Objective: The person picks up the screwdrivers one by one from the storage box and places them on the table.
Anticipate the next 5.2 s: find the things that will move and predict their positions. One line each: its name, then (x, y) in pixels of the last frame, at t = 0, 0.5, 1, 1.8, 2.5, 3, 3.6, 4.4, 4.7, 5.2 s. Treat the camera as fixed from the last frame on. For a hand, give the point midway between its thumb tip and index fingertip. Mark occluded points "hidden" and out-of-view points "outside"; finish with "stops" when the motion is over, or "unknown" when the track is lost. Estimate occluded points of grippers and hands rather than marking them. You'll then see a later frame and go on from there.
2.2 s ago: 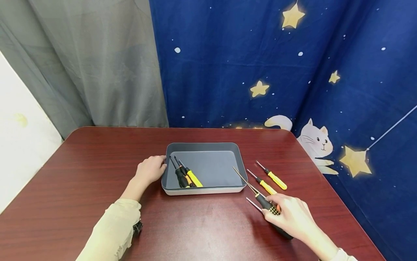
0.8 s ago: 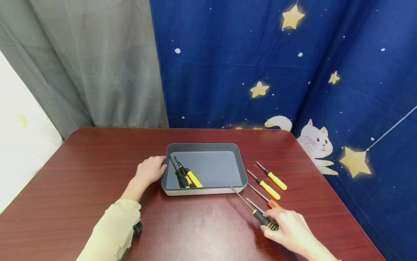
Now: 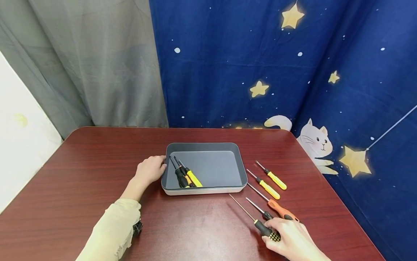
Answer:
right hand: (260, 234) (258, 238) (257, 239) (257, 238) (254, 235) (252, 210) (234, 172) (201, 160) (194, 163) (188, 169)

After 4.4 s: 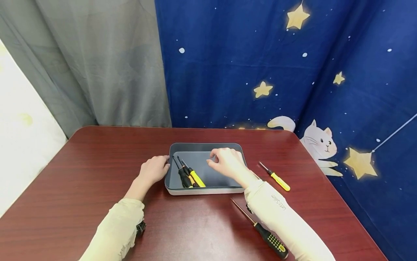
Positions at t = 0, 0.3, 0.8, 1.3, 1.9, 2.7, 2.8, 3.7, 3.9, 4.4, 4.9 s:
yellow-handled screwdriver: (193, 173) (193, 173) (193, 173) (193, 173) (196, 172) (198, 171) (198, 170) (204, 166) (205, 167) (208, 169) (215, 174)
right hand: (205, 160) (198, 163) (191, 169) (191, 174) (194, 177) (196, 175) (197, 174) (203, 170) (204, 170) (208, 172) (214, 178)

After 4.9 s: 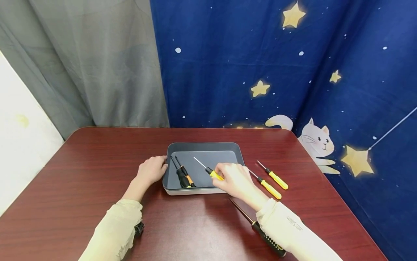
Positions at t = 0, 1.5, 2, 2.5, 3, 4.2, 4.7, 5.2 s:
yellow-handled screwdriver: (213, 174) (223, 191) (226, 198) (234, 215) (238, 221) (240, 229) stops
right hand: (212, 178) (223, 197) (226, 204) (235, 220) (237, 228) (240, 234) stops

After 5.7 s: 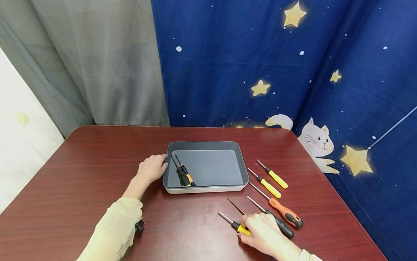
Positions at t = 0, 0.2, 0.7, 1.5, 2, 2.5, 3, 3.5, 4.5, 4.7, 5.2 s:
right hand: (240, 234) (239, 231) (232, 211) (215, 177) (204, 170) (194, 168) (188, 167) (186, 170) (185, 176) stops

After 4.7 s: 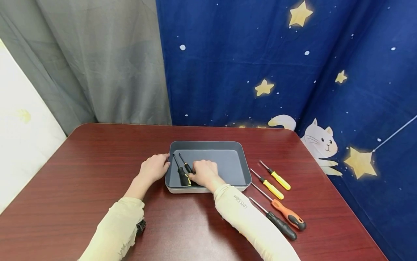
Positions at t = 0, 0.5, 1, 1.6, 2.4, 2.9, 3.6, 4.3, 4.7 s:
small black and orange screwdriver: (189, 170) (191, 169) (191, 170) (193, 167) (197, 165) (198, 166) (201, 165) stops
right hand: (189, 176) (191, 175) (191, 175) (193, 173) (196, 170) (198, 170) (202, 171) stops

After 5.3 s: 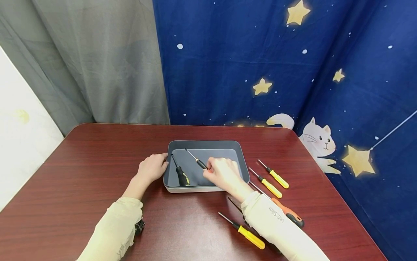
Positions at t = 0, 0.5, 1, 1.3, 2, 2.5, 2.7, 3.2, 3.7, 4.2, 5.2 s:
small black and orange screwdriver: (203, 166) (206, 167) (209, 167) (212, 169) (213, 170) (215, 172) (215, 173) (218, 179) (220, 184) (222, 193) (221, 216)
right hand: (205, 171) (207, 172) (210, 173) (213, 174) (215, 176) (216, 178) (217, 179) (218, 185) (222, 191) (224, 200) (224, 225)

